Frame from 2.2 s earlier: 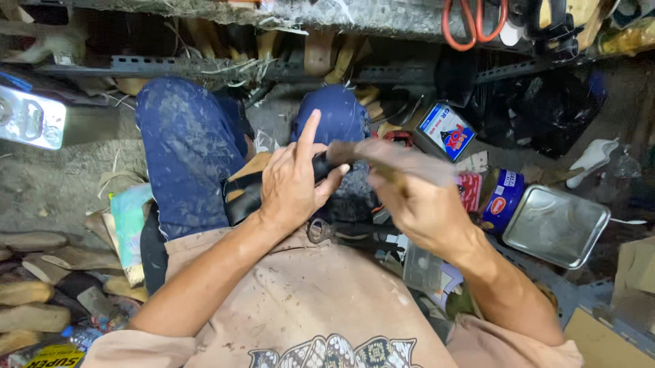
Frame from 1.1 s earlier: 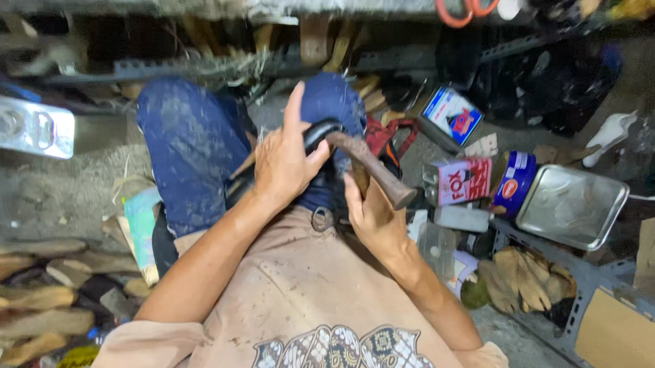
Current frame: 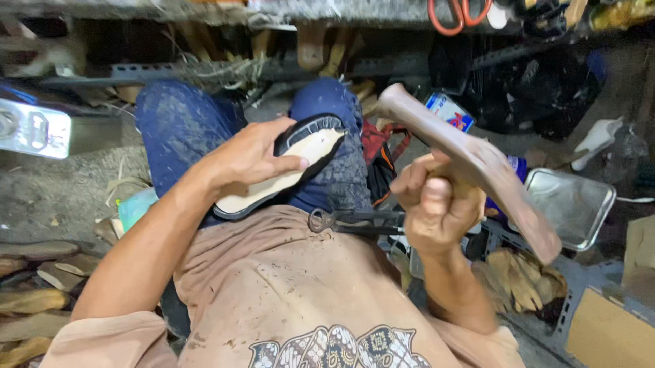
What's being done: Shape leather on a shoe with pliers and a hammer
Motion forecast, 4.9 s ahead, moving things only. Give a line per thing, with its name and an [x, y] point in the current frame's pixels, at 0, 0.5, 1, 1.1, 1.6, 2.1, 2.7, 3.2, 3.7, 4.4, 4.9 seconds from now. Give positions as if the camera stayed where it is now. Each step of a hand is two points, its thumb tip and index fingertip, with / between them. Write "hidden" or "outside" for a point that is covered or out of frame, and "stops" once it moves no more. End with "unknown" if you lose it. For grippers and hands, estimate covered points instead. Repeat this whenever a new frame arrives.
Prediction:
cobbler's hammer with wooden handle: [463, 164] [359, 152] [326, 162] [364, 160] [405, 156] [353, 169] [419, 148] [416, 144] [478, 139] [409, 130] [433, 119]
black leather shoe on wooden last: [280, 169] [283, 177] [285, 181] [289, 181] [275, 167] [272, 173] [274, 174] [275, 170] [303, 181] [281, 153] [281, 152]
left hand: [307, 166]/[303, 137] [308, 173]/[305, 143] [312, 173]/[306, 144] [312, 174]/[308, 144] [324, 175]/[305, 136] [330, 167]/[302, 142] [332, 167]/[305, 142] [334, 169]/[309, 143] [301, 209]/[292, 176] [275, 178]/[266, 162] [275, 176]/[266, 159]
right hand: [388, 163]/[379, 164] [342, 155]/[335, 128] [338, 169]/[330, 147] [332, 166]/[322, 144] [395, 165]/[389, 175] [352, 184]/[355, 188] [401, 155]/[389, 179] [390, 163]/[390, 155] [434, 152]/[421, 186] [383, 150]/[383, 175] [405, 136]/[395, 158]

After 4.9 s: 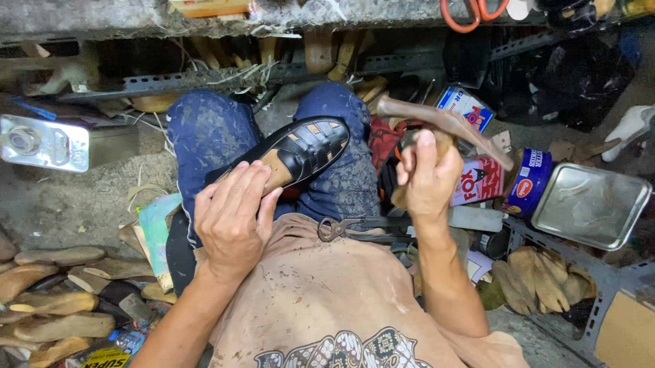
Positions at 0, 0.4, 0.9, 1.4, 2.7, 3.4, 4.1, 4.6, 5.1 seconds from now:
cobbler's hammer with wooden handle: [442, 131] [399, 150] outside outside stops
black leather shoe on wooden last: [285, 162] [283, 162] [279, 154] [266, 171] [302, 166] [302, 160] [278, 212] [282, 200] [279, 229]
metal pincer pliers: [360, 230] [360, 230] [360, 230] [360, 230] hidden hidden [359, 222] [410, 225] [379, 196]
left hand: [280, 186]/[270, 169] [281, 185]/[270, 167] [277, 183]/[269, 160] [230, 155]/[259, 131] [277, 150]/[306, 139] [283, 147]/[304, 149] [237, 210]/[304, 164] [242, 186]/[289, 152] [252, 246]/[306, 188]
right hand: [416, 136]/[405, 159] [381, 150]/[377, 178] outside [326, 103]/[329, 89] [343, 229]/[340, 195] [348, 226]/[346, 198] [370, 225]/[381, 221] [418, 215]/[397, 209] [379, 183]/[363, 184]

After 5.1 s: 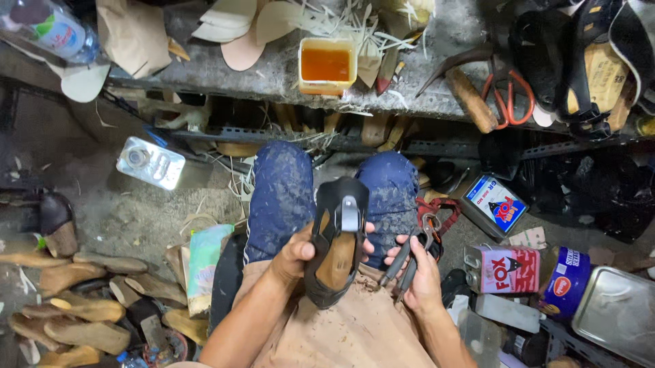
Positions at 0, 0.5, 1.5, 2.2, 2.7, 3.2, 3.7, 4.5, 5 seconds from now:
black leather shoe on wooden last: [336, 243] [338, 232] [358, 213] [345, 215] [343, 208] [344, 212] [341, 216] [339, 214] [341, 207]
metal pincer pliers: [411, 254] [408, 261] [396, 255] [388, 291] stops
red-handled scissors: [506, 90] [506, 90] [506, 90] [545, 41] [566, 109] [492, 167] [486, 171] [455, 187] [436, 189]
left hand: [315, 249]/[360, 218] [321, 218]/[363, 206] [363, 214]/[365, 182] [382, 229]/[370, 171] [374, 233]/[378, 175] [376, 237]/[386, 181] [376, 240]/[387, 186] [376, 236]/[380, 180] [376, 233]/[380, 175]
right hand: [414, 239]/[398, 239] [415, 239]/[400, 240] [395, 276]/[391, 288] [488, 70]/[496, 60] [516, 128]/[509, 106] [445, 219]/[424, 211] [450, 228]/[421, 218] [431, 227]/[414, 213] [421, 218]/[417, 205]

